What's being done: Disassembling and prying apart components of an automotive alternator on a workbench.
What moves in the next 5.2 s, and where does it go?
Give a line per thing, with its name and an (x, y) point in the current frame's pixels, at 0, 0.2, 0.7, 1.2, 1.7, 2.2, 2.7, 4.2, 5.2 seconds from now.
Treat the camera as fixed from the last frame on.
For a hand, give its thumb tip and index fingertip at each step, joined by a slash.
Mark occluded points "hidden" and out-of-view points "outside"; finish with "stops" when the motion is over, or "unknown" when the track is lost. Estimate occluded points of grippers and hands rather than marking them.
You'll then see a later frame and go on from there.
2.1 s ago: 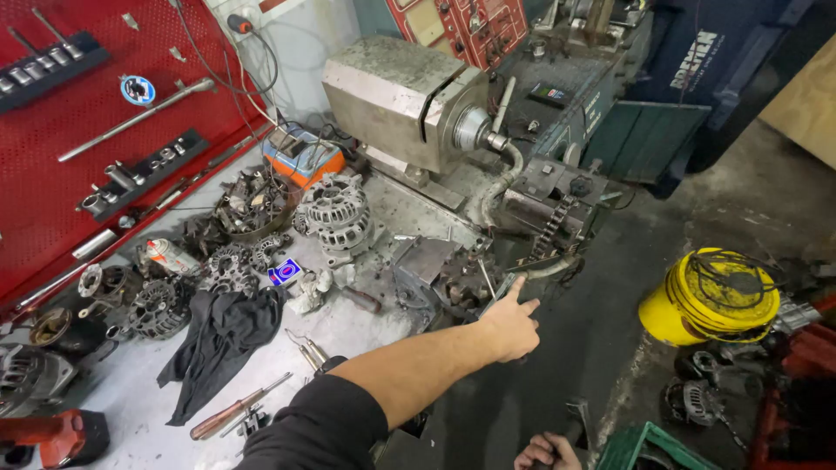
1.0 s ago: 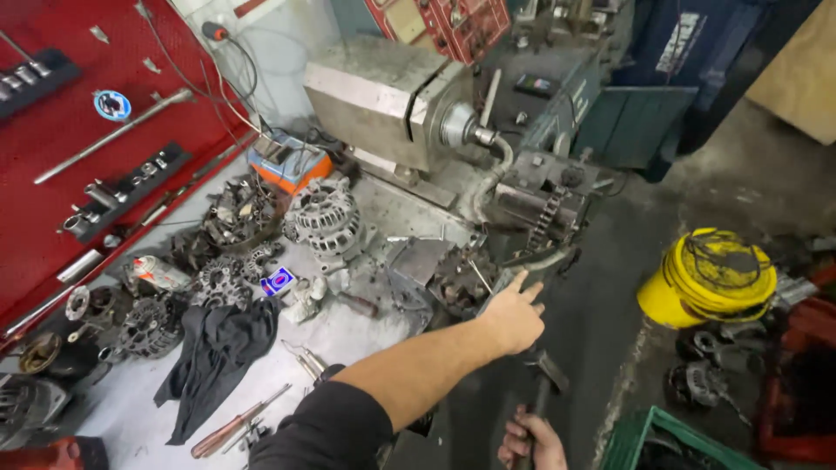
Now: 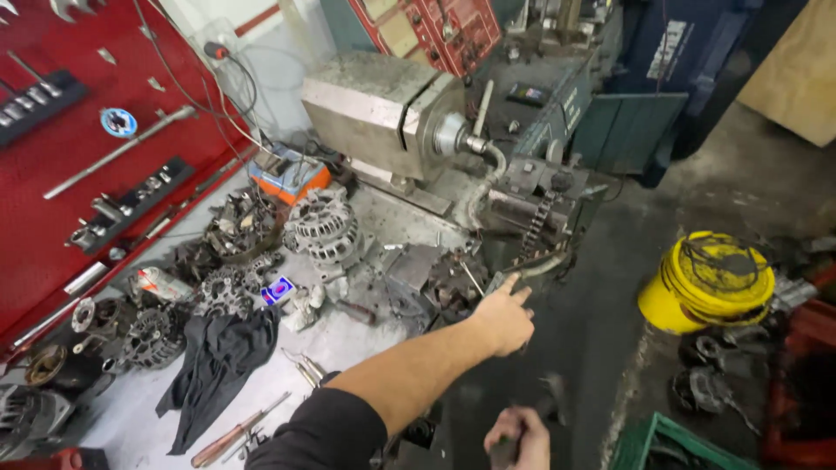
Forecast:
dark metal hammer: (536, 420) (520, 410) (552, 411) (530, 396) (526, 396) (555, 400) (580, 404) (563, 398) (579, 421)
dark-handled flat screwdriver: (486, 299) (485, 304) (486, 288) (485, 298) (488, 291) (504, 280) (516, 274) stops
left hand: (513, 341)/(516, 330) (514, 346)/(517, 334) (516, 341)/(512, 333) (506, 339)/(508, 333) (508, 336)/(510, 331) (519, 327)/(523, 322) (526, 325)/(532, 319) (523, 325)/(532, 320) (522, 331)/(532, 325)

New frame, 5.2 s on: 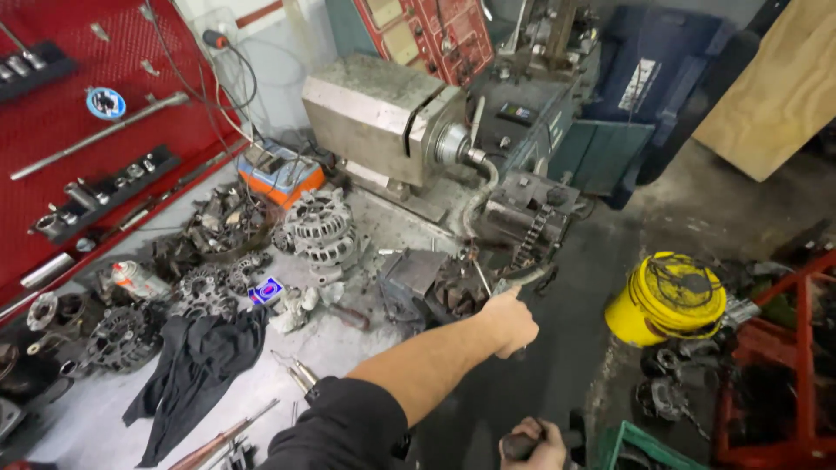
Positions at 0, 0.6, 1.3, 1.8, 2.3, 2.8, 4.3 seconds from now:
dark metal hammer: (555, 440) (548, 434) (517, 408) (534, 431) (525, 435) (547, 451) hidden
left hand: (501, 349)/(509, 343) (497, 347)/(506, 341) (491, 350)/(504, 342) (487, 349)/(502, 340) (492, 347)/(503, 343) (484, 357)/(498, 352) (489, 365)/(500, 351)
right hand: (538, 422)/(537, 434) (523, 423)/(520, 434) (502, 427)/(505, 439) (515, 423)/(515, 428) stops

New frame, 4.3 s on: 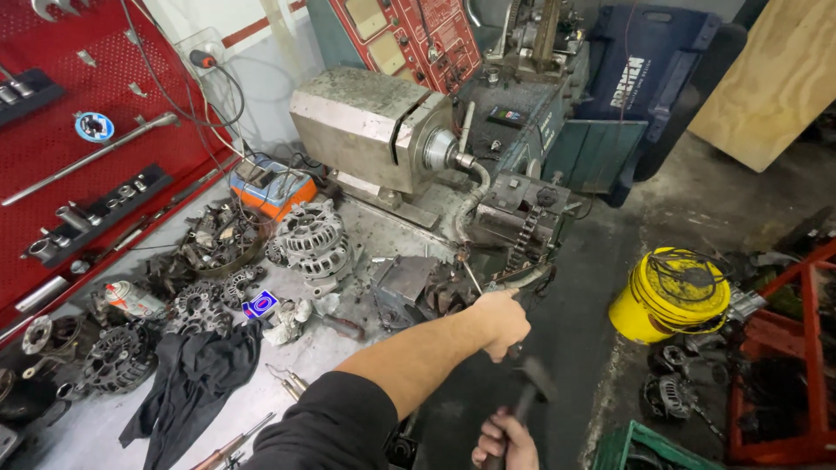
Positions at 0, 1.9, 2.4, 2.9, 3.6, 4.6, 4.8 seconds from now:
dark metal hammer: hidden hidden hidden (399, 128) (287, 70) (245, 94) (245, 94)
dark-handled flat screwdriver: (482, 296) (471, 297) (277, 260) hidden hidden (142, 305) (146, 306)
dark round pulley piece: hidden hidden (388, 253) (290, 216) (313, 350) (513, 178) (486, 180)
left hand: (490, 356)/(502, 342) (490, 347)/(497, 342) (401, 263)/(383, 248) (314, 210)/(299, 201) (324, 328)/(315, 340) (190, 292)/(182, 288) (199, 298)/(181, 291)

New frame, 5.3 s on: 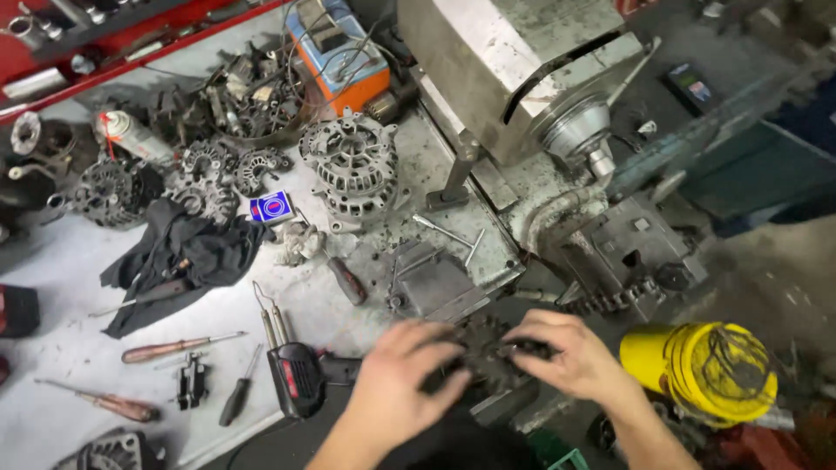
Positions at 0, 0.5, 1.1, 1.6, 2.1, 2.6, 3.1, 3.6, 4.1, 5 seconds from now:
dark round pulley piece: (528, 349) (509, 349) (508, 348) (537, 339) (530, 352) (539, 393) (548, 434) outside (529, 460) (494, 441)
alternator rotor with fan: (483, 355) (483, 355) (483, 355) (483, 355) (483, 355) (512, 355) (538, 354) (540, 350) stops
steel vise handle: (506, 431) (506, 431) (506, 431) (506, 431) (506, 431) (521, 421) (527, 413) (534, 403) (559, 370) (571, 387)
left hand: (456, 375)/(451, 350) (477, 371)/(467, 360) (482, 363)/(469, 349) (465, 379)/(456, 361) (470, 374)/(456, 346) (519, 371)/(508, 349) (545, 358)/(539, 345) (537, 337)/(537, 337) (547, 331)/(545, 325) (552, 346)/(551, 337)
right hand: (518, 361)/(513, 341) (503, 362)/(494, 339) (504, 355)/(499, 331) (515, 350)/(506, 325) (518, 384)/(495, 320) (534, 380)/(521, 359) (564, 398)/(569, 393) outside/(548, 443) (550, 384)/(544, 378) (507, 439)/(500, 429)

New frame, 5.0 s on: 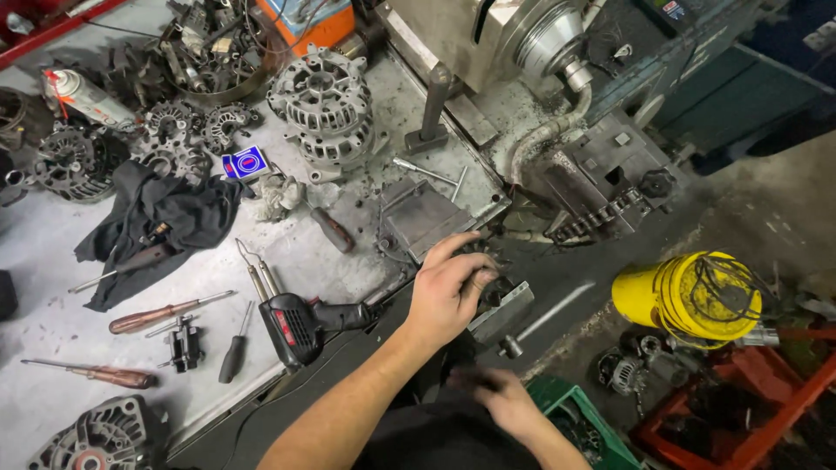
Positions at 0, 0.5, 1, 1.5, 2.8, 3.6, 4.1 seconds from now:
dark round pulley piece: (475, 381) (490, 389) (576, 343) (518, 291) (523, 305) (511, 293) (507, 290)
alternator rotor with fan: (485, 277) (494, 277) (494, 293) (494, 287) (493, 285) (458, 282) (458, 284)
steel vise handle: (546, 317) (474, 377) (525, 364) (525, 364) hidden hidden hidden
left hand: (491, 272)/(488, 264) (498, 276)/(494, 270) (497, 293)/(501, 265) (486, 285)/(492, 245) (484, 296)/(481, 273) (421, 261)/(414, 244) (474, 319)/(437, 257)
right hand: (487, 377)/(480, 369) (495, 399)/(485, 377) (553, 346)/(551, 325) (510, 298)/(514, 279) (498, 327)/(504, 247) (474, 321)/(490, 247) (469, 326)/(495, 252)

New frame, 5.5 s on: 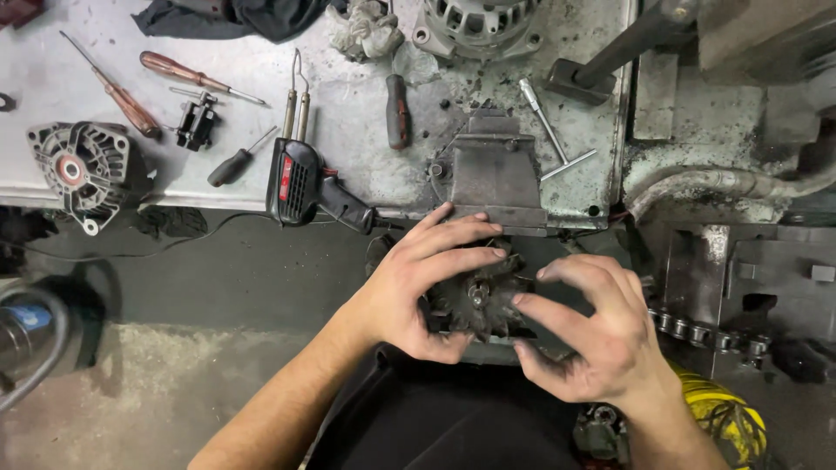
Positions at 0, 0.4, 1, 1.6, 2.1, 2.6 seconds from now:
alternator rotor with fan: (478, 295) (482, 290) (501, 296) (488, 268) (463, 286) (458, 291)
left hand: (462, 337)/(495, 254) (464, 335)/(499, 253) (485, 354)/(506, 260) (494, 334)/(488, 239) (446, 338)/(492, 218) (430, 334)/(482, 234)
right hand: (520, 342)/(521, 299) (529, 359)/(507, 316) (511, 317)/(524, 297) (498, 285)/(512, 256) (481, 301)/(485, 279) (477, 360)/(489, 338)

